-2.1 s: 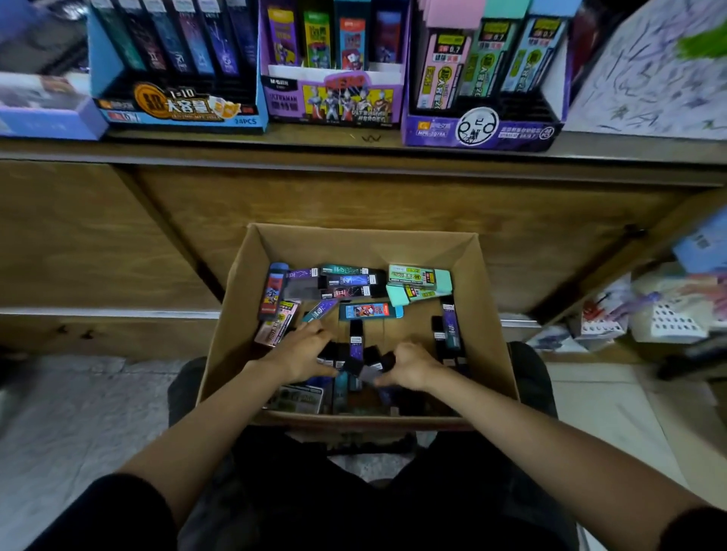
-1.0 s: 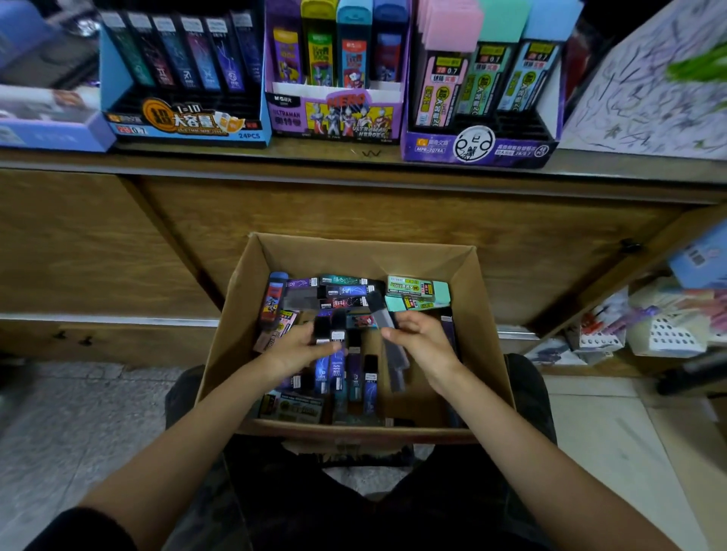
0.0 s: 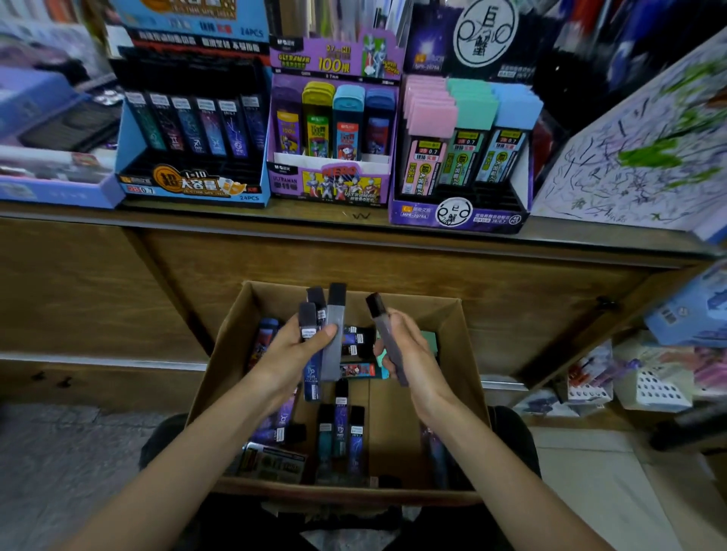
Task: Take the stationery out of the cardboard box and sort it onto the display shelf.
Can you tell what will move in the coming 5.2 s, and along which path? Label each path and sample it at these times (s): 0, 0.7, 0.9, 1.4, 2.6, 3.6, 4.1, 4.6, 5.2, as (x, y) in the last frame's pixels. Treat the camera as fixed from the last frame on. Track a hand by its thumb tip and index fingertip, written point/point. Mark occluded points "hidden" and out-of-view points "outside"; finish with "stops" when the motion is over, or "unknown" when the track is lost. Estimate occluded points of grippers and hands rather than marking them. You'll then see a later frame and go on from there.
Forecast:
purple lead tube with black cap: (387, 337) (348, 265) (353, 223) (294, 121) (256, 135) hidden hidden hidden hidden
purple lead tube with grey back: (334, 332) (294, 229) (290, 190) (211, 144) (166, 160) (168, 109) (145, 117) (147, 132) (146, 131)
blue-violet lead tube: (317, 324) (273, 214) (271, 168) (184, 123) (133, 134) (60, 168) (54, 190) (71, 185) (127, 127)
dark blue lead tube: (310, 352) (261, 252) (258, 209) (178, 168) (133, 185) (51, 199) (46, 220) (62, 214) (70, 218)
left hand: (334, 327)/(334, 311) (288, 217)/(290, 202) (286, 167)/(289, 159) (200, 123)/(202, 103) (147, 137)/(144, 113) (60, 142)/(74, 148) (51, 166)/(64, 173) (67, 161)/(79, 163) (77, 163)/(91, 166)
right hand: (390, 317)/(375, 308) (337, 234)/(347, 227) (352, 175)/(354, 177) (282, 69)/(290, 50) (197, 71)/(205, 73) (132, 45)/(143, 42) (122, 74)/(126, 67) (127, 103)/(157, 132) (114, 71)/(116, 67)

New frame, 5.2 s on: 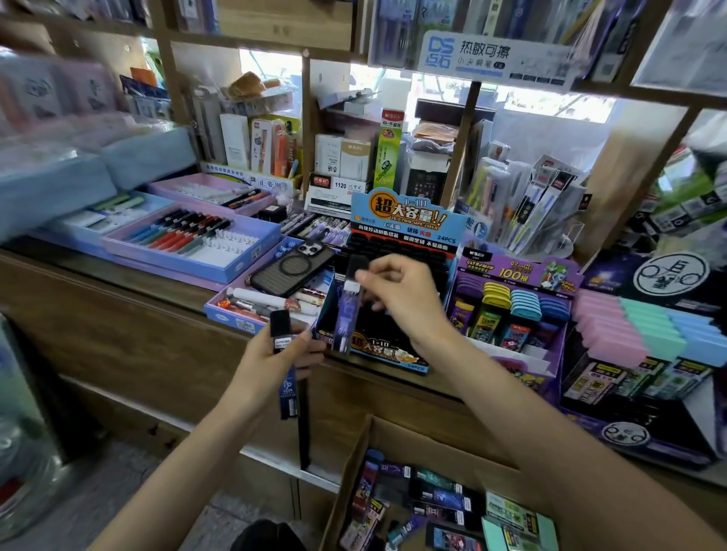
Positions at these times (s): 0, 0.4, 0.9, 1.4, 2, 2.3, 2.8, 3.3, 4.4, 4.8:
blue-violet lead tube: (349, 307) (359, 283) (357, 292) stops
dark blue lead tube: (284, 364) (284, 376) (301, 364) (340, 350) (384, 291) (378, 295) stops
blue Ultraman lead case: (368, 476) (368, 476) (368, 476) (368, 476) (368, 476) (368, 476) (368, 476) (368, 476) (368, 476) (371, 512)
pink lead case: (363, 524) (363, 524) (363, 524) (363, 524) (363, 524) (363, 524) (363, 524) (363, 524) (367, 518) (384, 505)
mint green lead case: (518, 517) (518, 517) (518, 517) (518, 517) (518, 517) (518, 517) (518, 517) (518, 517) outside outside
left hand: (310, 331)/(315, 331) (297, 335)/(291, 348) (307, 332)/(319, 335) (348, 318)/(354, 316) (344, 330)/(322, 302) (344, 331)/(323, 303) (353, 356)/(345, 327) (393, 542)/(384, 497) outside/(383, 543) (388, 542)/(372, 512)
right hand: (358, 273)/(362, 273) (366, 265)/(367, 260) (361, 272)/(366, 275) (355, 314)/(356, 308) (396, 268)/(397, 265) (387, 267)/(388, 262) (406, 324)/(404, 307) outside/(470, 537) outside outside

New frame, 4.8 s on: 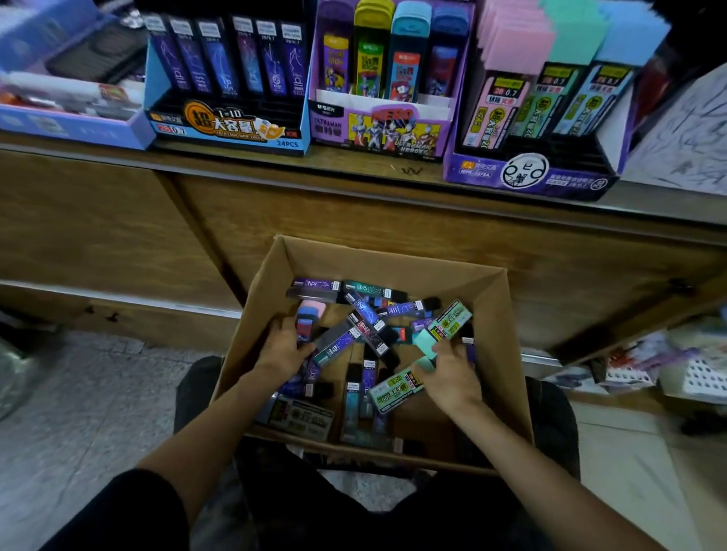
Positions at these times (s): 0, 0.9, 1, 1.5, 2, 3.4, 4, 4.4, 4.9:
mint green lead case: (401, 386) (369, 391) (368, 391) (388, 354) (408, 325) (580, 67) (551, 94) (556, 78) (556, 78)
blue Ultraman lead case: (304, 326) (319, 349) (319, 348) (325, 340) (363, 335) (346, 173) (365, 162) (352, 153) (224, 163)
pink lead case: (311, 316) (328, 341) (328, 341) (339, 335) (375, 323) (371, 136) (394, 123) (379, 108) (220, 124)
blue lead tube with black cap: hidden hidden hidden hidden (377, 370) (403, 164) (426, 156) (414, 143) (288, 75)
left hand: (315, 342)/(300, 324) (331, 367)/(329, 360) (333, 366)/(330, 359) (340, 347)/(344, 340) (393, 361)/(393, 334) (397, 182)/(384, 143) (421, 172)/(403, 136) (405, 162)/(391, 120) (219, 123)/(239, 118)
right hand: (413, 361)/(433, 345) (366, 381)/(375, 371) (365, 380)/(376, 371) (384, 350)/(389, 339) (410, 321)/(409, 310) (589, 63)/(600, 16) (562, 88)/(575, 112) (473, 92)/(457, 105) (313, 31)/(323, 28)

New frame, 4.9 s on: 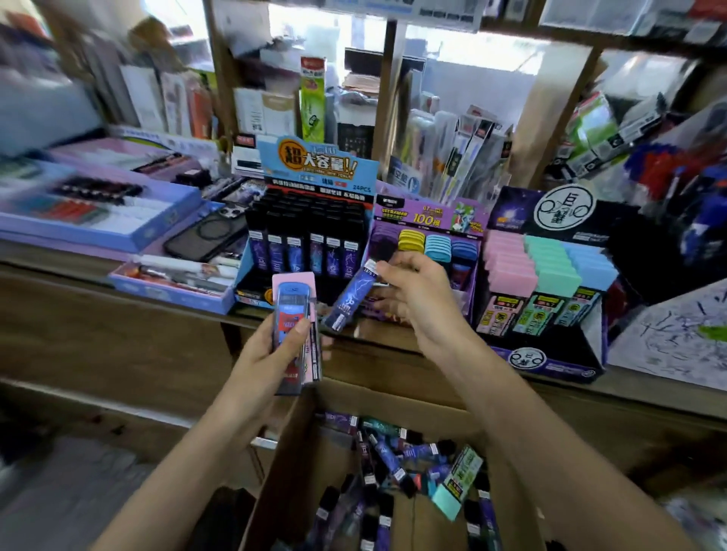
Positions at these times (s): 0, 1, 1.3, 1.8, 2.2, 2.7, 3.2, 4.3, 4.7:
blue Ultraman lead case: (292, 335) (228, 333) (265, 329) (403, 311) (465, 262) (479, 251) (468, 254) (475, 257) (469, 272)
pink lead case: (304, 324) (242, 325) (261, 321) (342, 328) (341, 302) (356, 295) stops
blue lead tube with black cap: (356, 291) (312, 259) stops
left hand: (306, 326)/(316, 315) (237, 324)/(249, 313) (278, 326)/(285, 314) (350, 319)/(361, 317) (349, 292)/(360, 288) (367, 286)/(376, 287) stops
right hand: (376, 265)/(384, 266) (314, 246)/(325, 266) (264, 296)/(278, 297) (417, 279)/(418, 281) (473, 245)/(483, 239) (478, 230)/(481, 222) (465, 232)/(468, 222) (476, 236)/(477, 226) (472, 246)/(470, 239)

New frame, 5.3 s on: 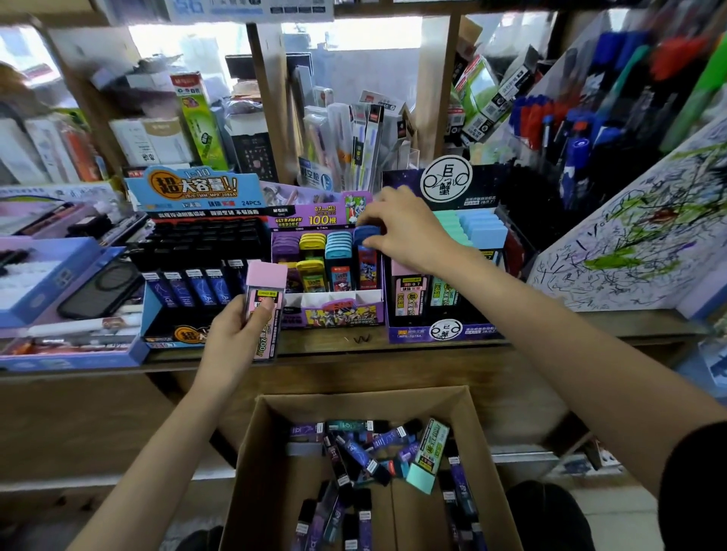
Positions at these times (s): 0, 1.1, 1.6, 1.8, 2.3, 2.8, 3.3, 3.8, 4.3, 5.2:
pink lead case: (265, 309) (397, 261) (410, 288) stops
violet lead tube with black cap: hidden hidden hidden hidden hidden hidden hidden hidden (383, 501) (401, 506)
mint green lead case: (428, 454) (428, 454) (428, 454) (428, 454) (428, 454) (428, 454) (429, 451) (433, 468) stops
teal lead tube with black cap: (356, 426) (356, 426) (356, 426) (356, 426) (356, 426) (356, 426) (356, 426) (350, 463) (356, 493) (360, 464)
left hand: (270, 299)/(278, 302) (339, 309)/(336, 299) (348, 320)/(346, 295) (347, 321)/(345, 294) (350, 328)/(353, 302) (346, 454)/(348, 436) (331, 441)/(320, 417) (340, 492)/(322, 462) (341, 535)/(312, 502) (325, 491)/(326, 486)
right hand: (360, 240)/(358, 221) (397, 225)/(388, 222) (410, 261)/(399, 252) (410, 270)/(402, 252) (430, 284)/(422, 257) (428, 448)/(421, 435) (383, 437)/(383, 417) (366, 490)/(373, 450) (387, 530)/(381, 469) (393, 519)/(398, 522)

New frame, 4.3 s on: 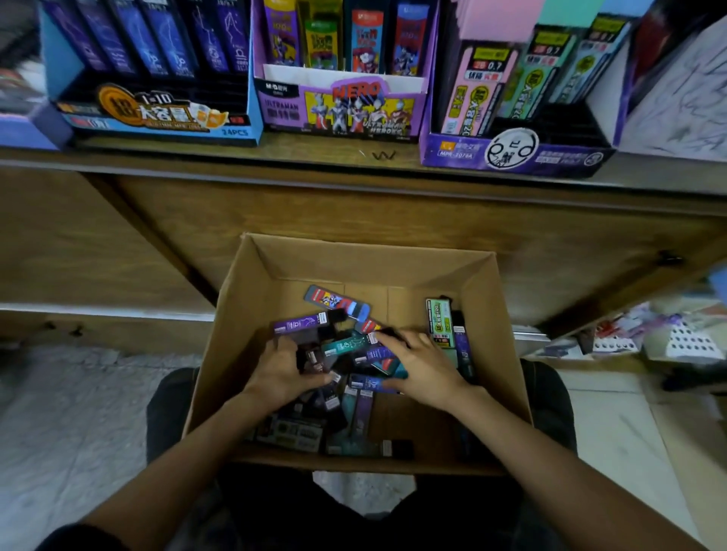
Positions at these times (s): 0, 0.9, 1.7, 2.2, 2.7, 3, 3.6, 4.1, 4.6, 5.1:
violet lead tube with black cap: (377, 354) (395, 360) (386, 311) (364, 271) (331, 229) (289, 175) outside outside (190, 19) outside
blue Ultraman lead case: hidden hidden (360, 301) (341, 291) (304, 258) (266, 247) (120, 144) (120, 130) (114, 99) (220, 40)
bunch of black and blue lead tubes: hidden (318, 353) (334, 345) (286, 306) (226, 270) (177, 258) (49, 199) (48, 187) (34, 160) (115, 123)
teal lead tube with black cap: (350, 344) (356, 320) stops
left hand: (330, 378)/(302, 348) (317, 338)/(318, 334) (326, 273)/(348, 295) (322, 253)/(318, 260) (271, 217)/(274, 224) (235, 210)/(232, 212) (74, 103)/(95, 138) (76, 87)/(85, 131) (51, 46)/(67, 101) outside/(153, 53)
right hand: (378, 380)/(377, 326) (386, 371)/(391, 373) (372, 326)/(382, 313) (366, 290)/(361, 259) (347, 225)/(327, 188) (299, 138)/(301, 105) outside outside outside (260, 37)/(263, 31)

